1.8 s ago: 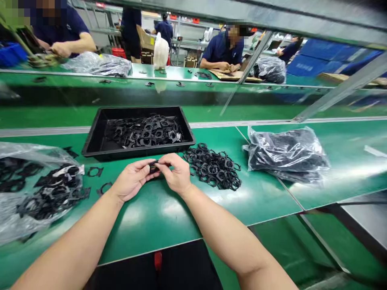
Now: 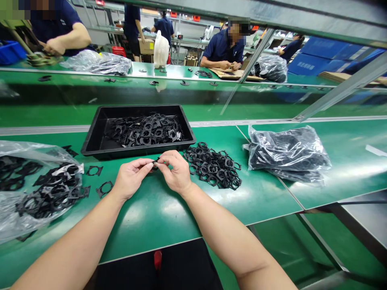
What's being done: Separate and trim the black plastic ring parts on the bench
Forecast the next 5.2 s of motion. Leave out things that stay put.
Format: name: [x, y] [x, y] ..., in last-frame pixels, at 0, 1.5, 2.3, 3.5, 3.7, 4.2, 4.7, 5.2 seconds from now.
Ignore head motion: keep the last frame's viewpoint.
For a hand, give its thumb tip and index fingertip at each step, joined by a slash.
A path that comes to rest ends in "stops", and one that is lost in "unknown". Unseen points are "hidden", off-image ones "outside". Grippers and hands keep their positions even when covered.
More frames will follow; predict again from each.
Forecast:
left hand: [153, 166]/[153, 161] [153, 166]/[154, 164] [154, 166]/[154, 165] [155, 167]/[154, 165] [154, 166]/[152, 163] [154, 169]/[152, 160] [154, 168]/[151, 162] [154, 169]/[138, 165]
right hand: [157, 163]/[157, 165] [162, 155]/[160, 155] [156, 165]/[157, 164] [154, 165]/[156, 166] [154, 165]/[156, 164] [154, 167]/[156, 165] [154, 168]/[156, 166] [155, 167]/[160, 166]

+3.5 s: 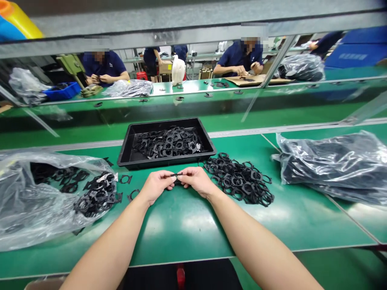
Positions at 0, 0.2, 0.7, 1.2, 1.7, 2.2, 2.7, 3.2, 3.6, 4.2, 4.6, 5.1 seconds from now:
black plastic ring part: [177, 177] [177, 176] [177, 178] [176, 179] [178, 179] [170, 171] [173, 144] hidden hidden hidden hidden hidden
black plastic ring plate with tabs: [134, 194] [134, 194] [134, 194] [134, 194] [134, 194] [134, 194] [134, 194] [134, 194] [138, 193] [146, 191] [172, 174] [174, 174]
left hand: [178, 177]/[177, 175] [178, 177]/[175, 174] [177, 179]/[175, 170] [177, 179]/[174, 172] [178, 179]/[163, 175] [170, 172]/[160, 169] [180, 150]/[174, 142] [176, 154]/[172, 148] [142, 189]/[136, 184] [158, 193]/[154, 186] [172, 163]/[175, 165] [173, 166]/[174, 162]
right hand: [178, 176]/[179, 177] [178, 176]/[179, 175] [178, 177]/[179, 176] [178, 179]/[179, 176] [179, 177]/[182, 176] [180, 170]/[180, 171] [177, 179]/[178, 179] [209, 170]/[206, 165] [212, 169]/[205, 167] [192, 174]/[188, 171] [198, 167]/[194, 165] [183, 170]/[181, 169]

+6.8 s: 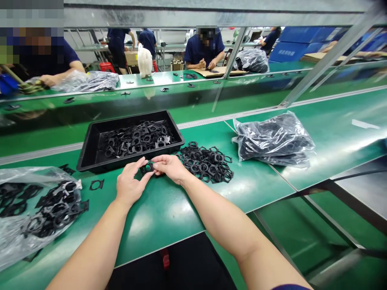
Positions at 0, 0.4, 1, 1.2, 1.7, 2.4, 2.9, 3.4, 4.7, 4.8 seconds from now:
left hand: [151, 172]/[146, 157] [153, 174]/[148, 158] [152, 173]/[148, 158] [152, 174]/[150, 159] [147, 166]/[146, 166] [147, 168]/[149, 168] [145, 166]/[147, 168] [144, 165]/[148, 169] [146, 168]/[144, 161] [147, 167]/[147, 162]

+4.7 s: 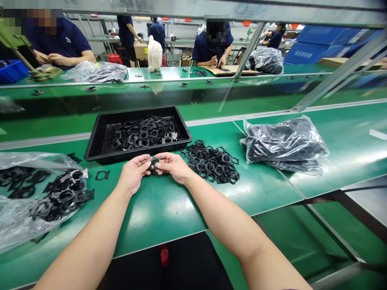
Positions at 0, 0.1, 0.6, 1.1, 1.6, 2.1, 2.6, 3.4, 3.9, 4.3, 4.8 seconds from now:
left hand: [152, 163]/[150, 156] [153, 162]/[152, 156] [152, 160]/[156, 162] [154, 162]/[158, 163] [156, 163]/[160, 166] [157, 165]/[160, 166] [151, 162]/[155, 156] [153, 163]/[158, 159] [156, 160]/[160, 162] [154, 159]/[156, 156] [156, 161]/[155, 154]
right hand: [155, 165]/[155, 158] [157, 163]/[156, 160] [156, 163]/[156, 162] [157, 163]/[156, 165] [158, 163]/[159, 165] [156, 161]/[159, 163] [159, 160]/[160, 161] [159, 159]/[160, 157] stops

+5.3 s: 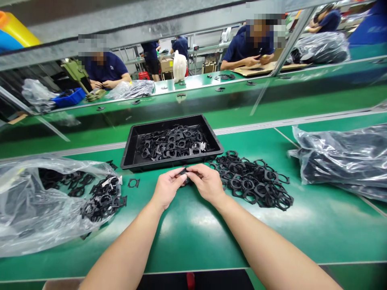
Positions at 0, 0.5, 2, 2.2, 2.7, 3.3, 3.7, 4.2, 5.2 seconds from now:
left hand: [187, 176]/[187, 168] [186, 176]/[187, 169] [184, 177]/[185, 168] [184, 177]/[184, 168] [186, 176]/[186, 168] [186, 179]/[187, 175] [185, 181]/[187, 175] [181, 177]/[176, 164] [139, 162]/[135, 159]
right hand: [188, 173]/[185, 171] [187, 173]/[188, 174] [189, 174]/[186, 176] [188, 174]/[186, 176] [190, 170]/[187, 171] [187, 173]/[187, 176] [185, 174]/[186, 171] [185, 178]/[187, 173] [201, 174]/[200, 175]

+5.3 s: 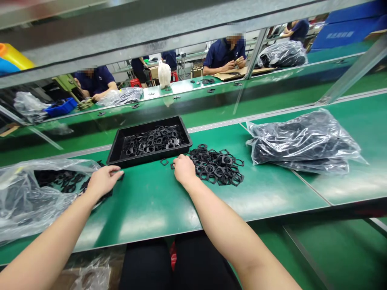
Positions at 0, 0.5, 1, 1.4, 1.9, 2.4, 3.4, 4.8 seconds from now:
black plastic ring plate with tabs: [120, 176] [125, 175] [127, 172] [159, 165] [155, 166] [156, 166] [156, 167] [155, 169]
thin black plastic ring: [164, 162] [165, 162] [161, 167] [162, 165] [159, 166] [160, 166] [160, 166] [158, 169]
left hand: [124, 172]/[121, 170] [127, 178]/[127, 178] [136, 173]/[132, 169] [162, 169]/[159, 157] [158, 170]/[156, 157] [158, 171]/[156, 157] [159, 171]/[157, 157] [153, 164]/[155, 160]
right hand: [175, 163]/[174, 166] [166, 163]/[167, 161] [163, 167]/[161, 163] [162, 163]/[166, 161] [159, 165]/[161, 162] [159, 166]/[162, 160] [158, 166]/[158, 160] [157, 167]/[159, 164]

